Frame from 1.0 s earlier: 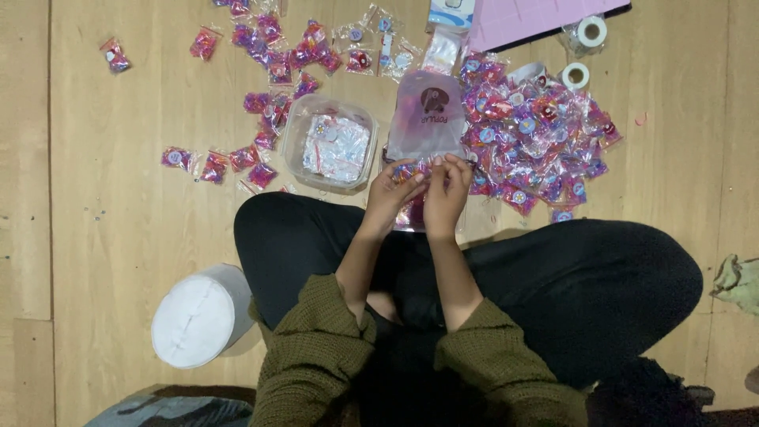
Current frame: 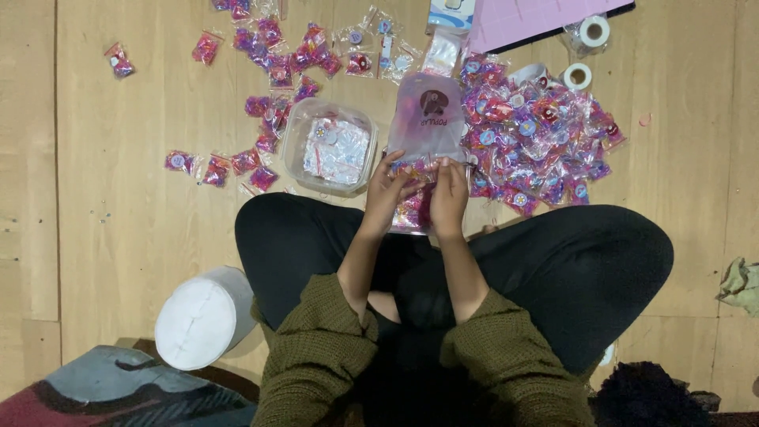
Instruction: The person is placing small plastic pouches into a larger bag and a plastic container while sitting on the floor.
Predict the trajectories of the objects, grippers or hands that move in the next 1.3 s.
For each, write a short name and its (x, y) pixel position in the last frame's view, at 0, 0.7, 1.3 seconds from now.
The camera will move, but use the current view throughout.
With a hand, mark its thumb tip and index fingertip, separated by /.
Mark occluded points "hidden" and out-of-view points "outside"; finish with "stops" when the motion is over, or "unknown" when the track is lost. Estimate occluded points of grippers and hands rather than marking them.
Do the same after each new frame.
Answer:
left hand: (408, 168)/(401, 149) (427, 191)/(404, 152) (421, 180)/(406, 152)
right hand: (446, 161)/(429, 171) (422, 164)/(422, 174) (430, 167)/(430, 161)

